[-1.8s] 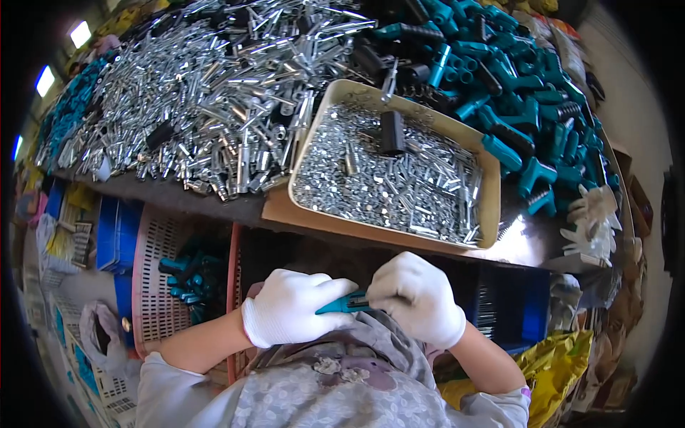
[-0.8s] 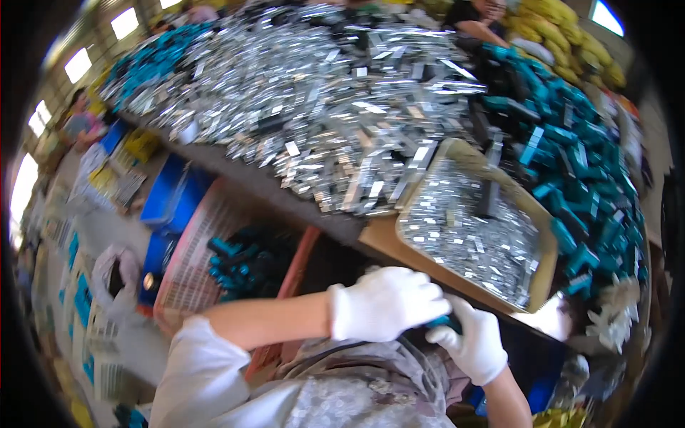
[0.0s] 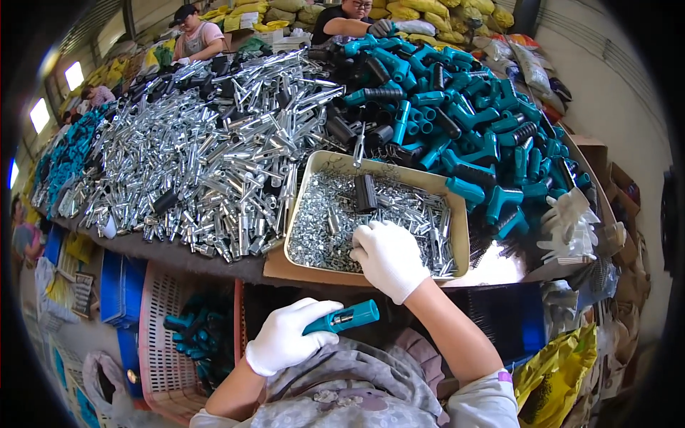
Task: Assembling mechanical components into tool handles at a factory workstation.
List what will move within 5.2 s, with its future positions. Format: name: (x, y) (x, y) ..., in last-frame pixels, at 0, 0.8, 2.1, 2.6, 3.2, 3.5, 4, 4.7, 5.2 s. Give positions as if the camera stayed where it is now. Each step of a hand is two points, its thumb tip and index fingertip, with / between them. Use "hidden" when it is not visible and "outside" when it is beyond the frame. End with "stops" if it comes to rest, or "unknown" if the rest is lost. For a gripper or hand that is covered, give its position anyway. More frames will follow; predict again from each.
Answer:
teal barrel with metal insert: (344, 319) (329, 321) (327, 301) (337, 302) (347, 304) (345, 289) (312, 299) (346, 340) (349, 337)
black ribbed sleeve: (365, 193) (365, 193) (365, 193) (365, 193) (365, 193) (365, 193) (368, 187) (365, 311) (362, 331)
left hand: (336, 341)/(339, 306) (327, 330)/(337, 275) (320, 310)/(325, 296) (327, 319)/(335, 298) (338, 332)/(338, 299) (330, 325)/(328, 294) (294, 311)/(316, 294) (337, 327)/(360, 323) (366, 355)/(355, 318)
right hand: (356, 251)/(364, 247) (337, 313)/(342, 302) (369, 232)/(372, 229) (352, 307)/(352, 300) (341, 320)/(340, 290) (315, 300)/(325, 292) (364, 197)/(384, 186) (370, 317)/(366, 279) (421, 242)/(421, 235)

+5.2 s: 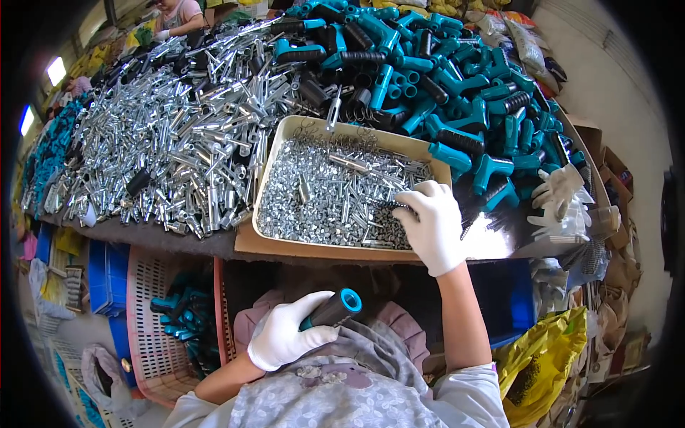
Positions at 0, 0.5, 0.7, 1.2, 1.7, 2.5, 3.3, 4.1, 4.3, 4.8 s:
teal barrel with metal insert: (321, 315) (306, 301) (306, 316) (313, 314) (291, 315) (269, 355) (267, 345) (260, 326) (259, 320) (255, 308)
black ribbed sleeve: (334, 308) (320, 291) (331, 310) (337, 306) (314, 304) (303, 354) (289, 346) (277, 355) (267, 335) (294, 331)
long narrow coil spring: (394, 204) (347, 276) (355, 278) (375, 284) (352, 285) hidden hidden hidden hidden hidden
teal pistol-grip handle: (455, 135) (455, 135) (455, 135) (446, 133) (405, 293) (372, 313) (366, 334) (329, 359) (292, 328) (345, 350)
left hand: (339, 335)/(328, 294) (329, 321)/(319, 281) (335, 335)/(331, 288) (345, 336)/(335, 285) (321, 332)/(314, 288) (296, 369)/(304, 356) (282, 354)/(284, 320) (276, 334)/(270, 320) (283, 335)/(281, 320) (281, 316)/(278, 313)
right hand: (398, 211)/(398, 203) (364, 274)/(359, 271) (344, 293)/(345, 282) (440, 141)/(439, 115) (416, 299)/(401, 264) (359, 357)/(329, 354) (410, 282)/(378, 255) (340, 343)/(316, 315) (323, 357)/(314, 341) (337, 314)/(329, 322)

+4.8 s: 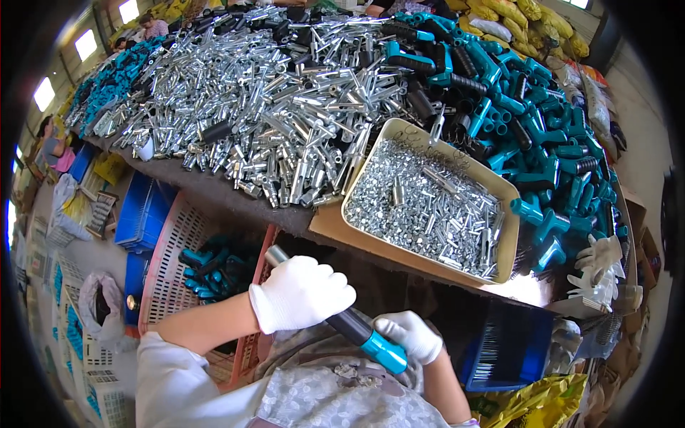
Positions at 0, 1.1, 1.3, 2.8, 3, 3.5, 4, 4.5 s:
teal barrel with metal insert: (310, 291) (390, 305) (380, 310) (370, 323) (380, 324) (378, 309) hidden hidden
teal pistol-grip handle: (385, 353) (440, 336) (443, 337) (450, 339) (448, 332) (328, 320) (357, 320) (360, 304)
steel nozzle tube: hidden (383, 226) (345, 267) (325, 298) (336, 303) (401, 301) hidden hidden
left hand: (335, 305)/(332, 302) (382, 240)/(393, 225) (354, 275)/(353, 264) (321, 309)/(333, 298) (326, 312)/(342, 319) (323, 341)/(340, 303) (347, 332)/(358, 310) (363, 314)/(362, 296)
right hand: (386, 316)/(371, 323) (377, 319)/(387, 281) (364, 320)/(377, 282) (352, 329)/(363, 311) (362, 329)/(368, 311) (411, 287)/(402, 281) (383, 299)/(374, 293) (366, 278)/(362, 272)

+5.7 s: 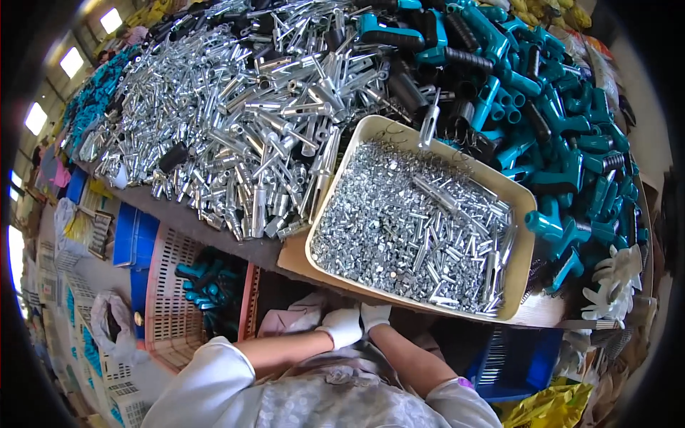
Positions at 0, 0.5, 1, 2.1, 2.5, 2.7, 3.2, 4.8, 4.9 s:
left hand: (365, 326)/(360, 322) (371, 322)/(369, 311) (367, 324)/(366, 311) (228, 286)/(235, 276) (243, 290)/(250, 286) (256, 247)/(262, 233) (261, 196)/(255, 173) (323, 338)/(345, 289) (326, 344)/(342, 288)
right hand: (355, 301)/(360, 299) (367, 294)/(372, 283) (366, 297)/(371, 285) (376, 317)/(369, 315) (356, 332)/(348, 323) (344, 337)/(335, 325) (342, 349)/(334, 338) (370, 319)/(339, 312) (367, 323)/(335, 320)

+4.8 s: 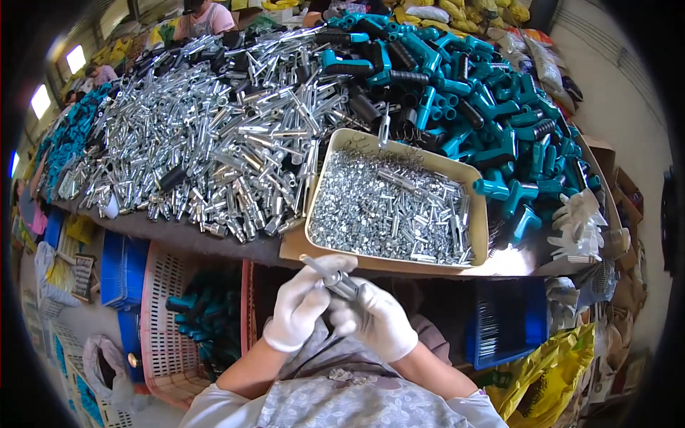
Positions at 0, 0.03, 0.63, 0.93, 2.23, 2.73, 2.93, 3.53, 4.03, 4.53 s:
slotted steel cylinder: (342, 285) (345, 286) (294, 289) (315, 289) (365, 337) (371, 342) (373, 341) (382, 321) (335, 321) (330, 329)
short wide coil spring: hidden hidden hidden (382, 304) (387, 337) (392, 340) (392, 339) (406, 309) (364, 299) (362, 314)
thin steel firing pin: hidden hidden hidden hidden hidden hidden hidden (401, 338) (349, 335) (387, 320)
left hand: (335, 297)/(341, 261) (337, 302)/(339, 260) (288, 294)/(257, 243) (289, 294)/(271, 244) (361, 347)/(362, 332) (366, 350)/(369, 334) (369, 350)/(371, 333) (375, 345)/(377, 316) (338, 339)/(334, 313) (334, 346)/(329, 321)
right hand: (367, 284)/(338, 287) (366, 287)/(337, 294) (366, 180)/(381, 173) (391, 318)/(392, 302) (484, 329)/(483, 326) (471, 279)/(468, 274) (473, 277)/(471, 273) (419, 334)/(417, 325) (364, 342)/(357, 328) (408, 327)/(403, 323)

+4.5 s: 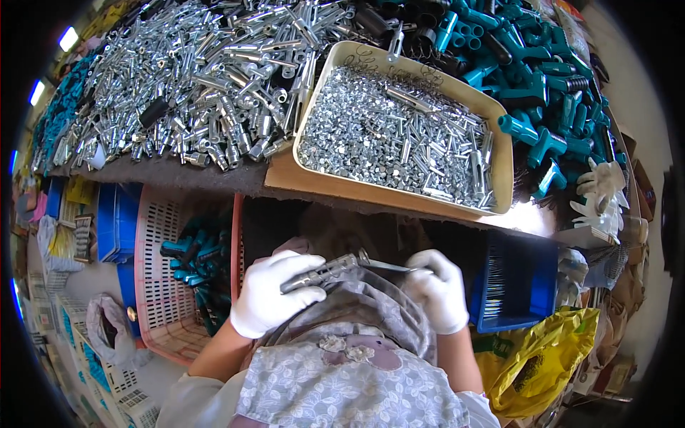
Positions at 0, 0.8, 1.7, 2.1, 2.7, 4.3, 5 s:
slotted steel cylinder: (320, 274) (325, 291) (337, 285) (345, 284) (341, 285) (335, 289) hidden
short wide coil spring: (359, 258) (367, 284) (382, 275) (379, 274) hidden hidden hidden
thin steel firing pin: (387, 266) (400, 281) (397, 268) hidden hidden hidden hidden
teal barrel tube: hidden hidden hidden hidden hidden (399, 280) (360, 306)
left hand: (324, 295)/(319, 264) (328, 306)/(330, 279) (340, 301)/(342, 276) (344, 296)/(344, 275) (334, 295)/(340, 279) (348, 306)/(350, 276) (377, 322)/(386, 284)
right hand: (411, 277)/(407, 271) (406, 287)/(405, 278) (419, 277)/(412, 259) (383, 298)/(383, 273) (389, 286)/(371, 277) (414, 293)/(416, 267) (372, 306)/(362, 267)

